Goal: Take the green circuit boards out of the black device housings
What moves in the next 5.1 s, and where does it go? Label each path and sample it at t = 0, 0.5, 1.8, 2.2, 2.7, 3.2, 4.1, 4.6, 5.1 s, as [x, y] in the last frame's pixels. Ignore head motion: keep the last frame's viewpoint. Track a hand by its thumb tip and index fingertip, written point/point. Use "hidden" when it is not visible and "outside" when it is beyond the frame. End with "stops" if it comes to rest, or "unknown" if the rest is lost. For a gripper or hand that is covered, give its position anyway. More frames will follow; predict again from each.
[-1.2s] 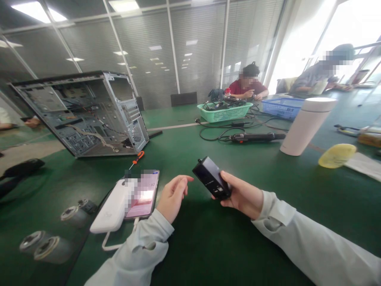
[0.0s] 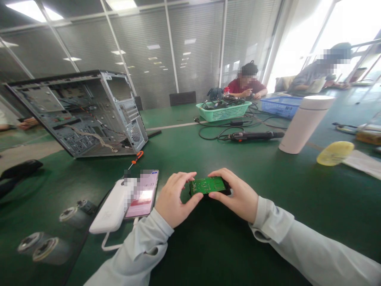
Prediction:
black device housing: [212, 188] [213, 189] [215, 182] [233, 175] [285, 178] [354, 182] stops
green circuit board with display: [207, 186] [199, 175] [182, 178] [185, 176] [188, 177] [188, 176] [201, 192] [222, 182] [213, 182]
left hand: [200, 193]/[199, 178] [195, 185]/[192, 174] [183, 175]/[190, 178] [180, 174]/[191, 179] [178, 173]/[189, 177] [181, 173]/[191, 180] [205, 199]/[201, 180] [195, 187]/[191, 171] [196, 188]/[193, 173]
right hand: [208, 192]/[208, 179] [209, 192]/[211, 171] [214, 178]/[203, 193] [236, 180]/[232, 166] unknown

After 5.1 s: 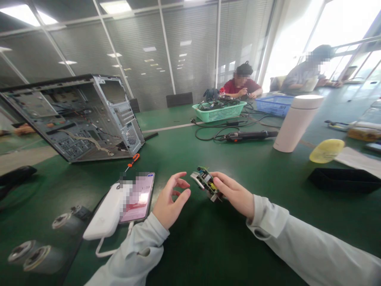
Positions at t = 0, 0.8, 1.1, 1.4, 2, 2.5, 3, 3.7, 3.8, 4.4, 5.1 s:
black device housing: [344, 180] [344, 180] [344, 180] [339, 181] [328, 178] [196, 186] [203, 193] [205, 187] [205, 186] [211, 189] [213, 206]
green circuit board with display: [207, 184] [348, 158] [343, 168] [339, 172] [327, 173] [202, 176] [202, 179] [202, 184] [202, 185] [205, 187] [201, 191]
left hand: [190, 190]/[187, 176] [186, 189]/[185, 176] [186, 189]/[185, 177] [186, 189]/[185, 177] [186, 190]/[187, 179] [187, 191]/[190, 181] [186, 188]/[190, 190] [181, 181]/[180, 169] [188, 187]/[186, 174] [198, 196]/[190, 188] [196, 195]/[196, 193]
right hand: [210, 179]/[202, 180] [362, 166]/[348, 150] [353, 180]/[338, 162] [353, 178]/[333, 166] [329, 186]/[328, 168] [206, 187]/[207, 171] [203, 180]/[206, 192] [203, 188]/[204, 181] [205, 195]/[203, 178] [206, 196]/[206, 180] [203, 196]/[202, 184]

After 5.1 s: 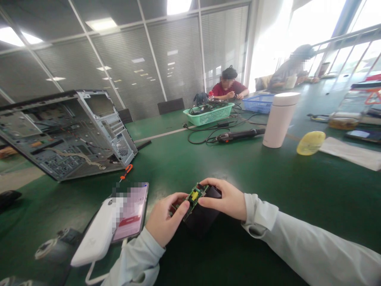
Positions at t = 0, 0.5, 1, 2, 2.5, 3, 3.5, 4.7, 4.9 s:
black device housing: [204, 213] [209, 180] [202, 187] [339, 170] stops
green circuit board with display: [194, 198] [171, 189] [172, 190] [173, 186] [176, 179] [185, 199] [190, 204] [335, 157] [330, 160]
left hand: [189, 202]/[189, 200] [173, 188]/[177, 190] [173, 189]/[178, 189] [168, 186]/[179, 189] [176, 186]/[179, 186] [187, 207]/[188, 193] [186, 203]/[187, 191] [180, 194]/[183, 191] [180, 195]/[183, 192]
right hand: [197, 202]/[196, 190] [208, 166]/[207, 174] [205, 181]/[192, 206] [351, 174]/[334, 161] [276, 184]/[259, 164] [193, 204]/[186, 188] [196, 202]/[193, 200] [354, 166]/[338, 150] unknown

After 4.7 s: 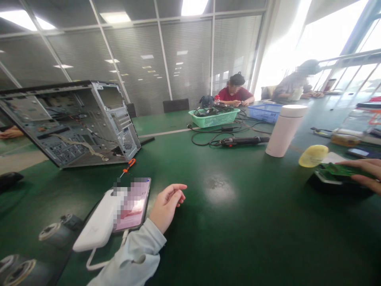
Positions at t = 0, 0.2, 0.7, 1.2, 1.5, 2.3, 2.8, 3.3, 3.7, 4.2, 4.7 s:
black device housing: [339, 186] [339, 186] [320, 187] [310, 187] [214, 198] [204, 194] [204, 193] [206, 193] [208, 200] [210, 212] [213, 210]
green circuit board with display: [336, 172] [332, 174] [321, 178] [309, 183] [213, 194] [206, 192] [202, 191] [204, 192] [202, 191] [200, 197] [177, 184]
left hand: [184, 192]/[187, 189] [184, 192]/[187, 190] [185, 191]/[187, 190] [186, 190]/[188, 190] [185, 190]/[186, 186] [175, 180]/[183, 201] [190, 197]/[190, 183] [192, 201]/[189, 193] [188, 193]/[187, 192] [197, 202]/[196, 207] [173, 188]/[186, 190]

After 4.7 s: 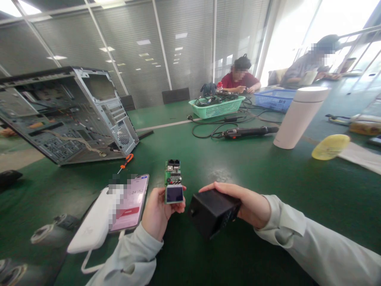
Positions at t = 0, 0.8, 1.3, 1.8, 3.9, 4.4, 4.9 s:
black device housing: [214, 212] [224, 178] [257, 179] [336, 180] [336, 180] [316, 175] [307, 172]
green circuit board with display: [174, 182] [172, 183] [177, 184] [186, 182] hidden hidden [306, 167]
left hand: [169, 186]/[184, 189] [170, 186]/[185, 189] [172, 186]/[190, 190] [185, 184]/[192, 187] [184, 193]/[186, 183] [184, 193]/[187, 184] [181, 191]/[184, 183]
right hand: [208, 182]/[200, 193] [229, 186]/[224, 173] unknown

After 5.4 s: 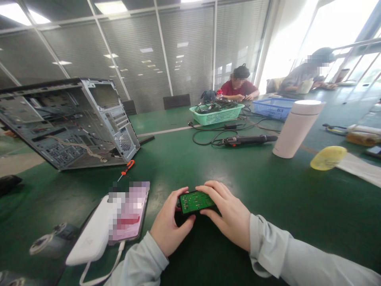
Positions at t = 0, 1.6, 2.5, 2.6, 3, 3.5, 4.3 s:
black device housing: [198, 203] [200, 203] [209, 212] [208, 212] [204, 205] [203, 207] [217, 230]
green circuit board with display: [196, 201] [200, 203] hidden hidden hidden [203, 205] [205, 216]
right hand: [205, 207]/[197, 190] [208, 211]/[202, 200] [207, 192]/[204, 213] [206, 195]/[200, 218] [207, 193]/[204, 201] [211, 211]/[201, 198] [209, 208]/[205, 196]

